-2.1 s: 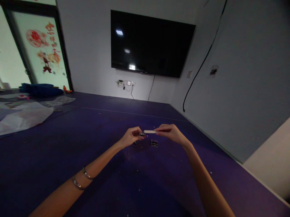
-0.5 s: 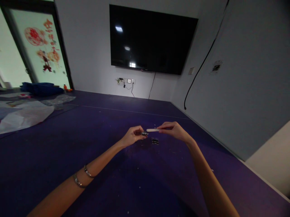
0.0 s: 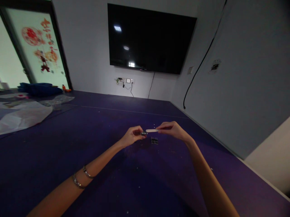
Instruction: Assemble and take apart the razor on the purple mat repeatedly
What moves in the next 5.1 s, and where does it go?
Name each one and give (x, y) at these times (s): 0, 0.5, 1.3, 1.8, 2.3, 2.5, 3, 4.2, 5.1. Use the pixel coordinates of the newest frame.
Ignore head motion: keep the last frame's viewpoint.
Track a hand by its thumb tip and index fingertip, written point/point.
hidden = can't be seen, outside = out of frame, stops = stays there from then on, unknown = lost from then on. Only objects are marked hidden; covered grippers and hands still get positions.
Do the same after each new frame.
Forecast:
black and silver razor handle: (141, 133) (141, 135) (140, 136) (139, 139) (140, 136) (139, 136) (139, 135) (141, 137) (141, 139)
white toothbrush: (158, 130) (156, 132) (154, 133) (159, 124) (158, 129) (156, 134) (159, 145) (159, 147) (156, 149)
left hand: (146, 139)/(143, 136) (147, 139)/(142, 136) (146, 140)/(143, 137) (146, 136)/(142, 136) (143, 132)/(144, 134) (143, 133)/(143, 133) (142, 134)/(143, 133) (144, 136)/(145, 135) (144, 137)/(145, 135)
right hand: (159, 132)/(155, 130) (158, 134)/(154, 131) (156, 134)/(153, 133) (159, 125)/(155, 119) (155, 126)/(153, 119) (153, 130)/(151, 123) (156, 140)/(152, 134) (156, 143)/(153, 135) (153, 144)/(152, 136)

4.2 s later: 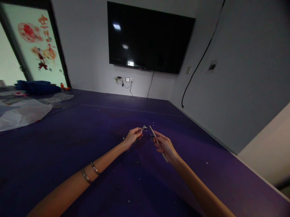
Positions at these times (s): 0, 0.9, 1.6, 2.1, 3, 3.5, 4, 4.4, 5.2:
black and silver razor handle: (140, 133) (141, 135) (143, 137) (140, 134) (141, 135) (142, 135) (143, 138) (144, 139) (142, 136)
white toothbrush: (158, 143) (155, 144) (152, 143) (155, 140) (155, 133) (156, 133) (156, 133) (155, 134) (158, 134)
left hand: (144, 132)/(144, 132) (144, 133)/(145, 132) (145, 135)/(146, 133) (143, 130)/(145, 130) (143, 131)/(143, 136) (144, 132)/(144, 137) (144, 134)/(146, 139) (145, 134)/(145, 140) (144, 131)/(144, 138)
right hand: (155, 138)/(152, 131) (152, 139)/(151, 132) (151, 139)/(151, 132) (154, 135)/(155, 129) (154, 128)/(156, 138) (155, 128)/(156, 138) (156, 128)/(155, 138) (155, 129)/(155, 139) (158, 129)/(157, 138)

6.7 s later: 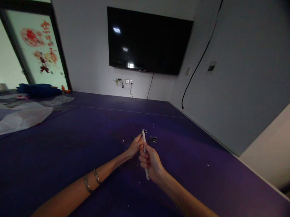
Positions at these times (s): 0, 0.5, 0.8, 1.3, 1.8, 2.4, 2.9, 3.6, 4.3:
white toothbrush: (145, 153) (149, 148) (148, 151) (148, 149) (159, 133) (155, 134) (153, 134) (156, 134) (151, 131)
left hand: (147, 137)/(145, 140) (145, 136)/(144, 140) (145, 135)/(144, 140) (146, 136)/(144, 140) (143, 132)/(146, 133) (143, 134)/(145, 135) (144, 135)/(145, 138) (145, 135)/(146, 137) (144, 138)/(145, 140)
right hand: (145, 140)/(144, 147) (148, 138)/(147, 145) (147, 139)/(146, 146) (147, 138)/(147, 145) (157, 128)/(154, 128) (155, 134)/(149, 131) (153, 135)/(148, 132) (156, 135)/(151, 132) (150, 132)/(146, 129)

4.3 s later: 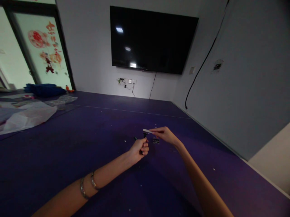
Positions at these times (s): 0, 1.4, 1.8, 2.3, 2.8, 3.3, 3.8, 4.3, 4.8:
black and silver razor handle: (144, 143) (143, 144) (143, 144) (145, 145) (145, 146) (146, 144) (142, 131) stops
white toothbrush: (153, 133) (155, 136) (156, 135) (155, 137) (158, 135) (162, 131) (160, 135) (151, 148) (150, 150)
left hand: (146, 139)/(147, 141) (145, 141)/(146, 143) (146, 141)/(146, 143) (146, 142)/(148, 145) (147, 142)/(148, 144) (150, 138)/(151, 142) (145, 127)/(146, 130) (144, 125)/(144, 128) (143, 125)/(144, 129)
right hand: (153, 133)/(149, 130) (154, 136)/(150, 134) (155, 136)/(152, 134) (154, 137)/(150, 134) (156, 136)/(153, 133) (161, 132)/(158, 128) (157, 128)/(156, 133) (151, 142)/(152, 143) (150, 142)/(153, 142)

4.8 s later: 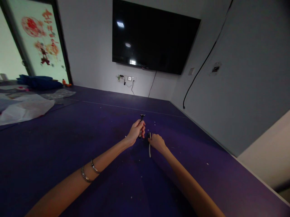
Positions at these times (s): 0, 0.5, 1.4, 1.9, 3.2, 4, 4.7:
black and silver razor handle: (141, 126) (141, 128) (142, 131) (142, 132) (149, 138) stops
dark razor blade cartridge: (155, 135) (155, 135) (155, 135) (156, 131) (152, 127) stops
left hand: (145, 121)/(145, 125) (144, 124)/(144, 127) (145, 127)/(145, 130) (145, 128)/(145, 131) (153, 138)/(148, 137) stops
right hand: (149, 138)/(151, 139) (158, 136)/(157, 135) (156, 137)/(155, 136) (157, 132)/(156, 133) (154, 129)/(151, 127) (154, 130)/(151, 129) (155, 130)/(151, 129)

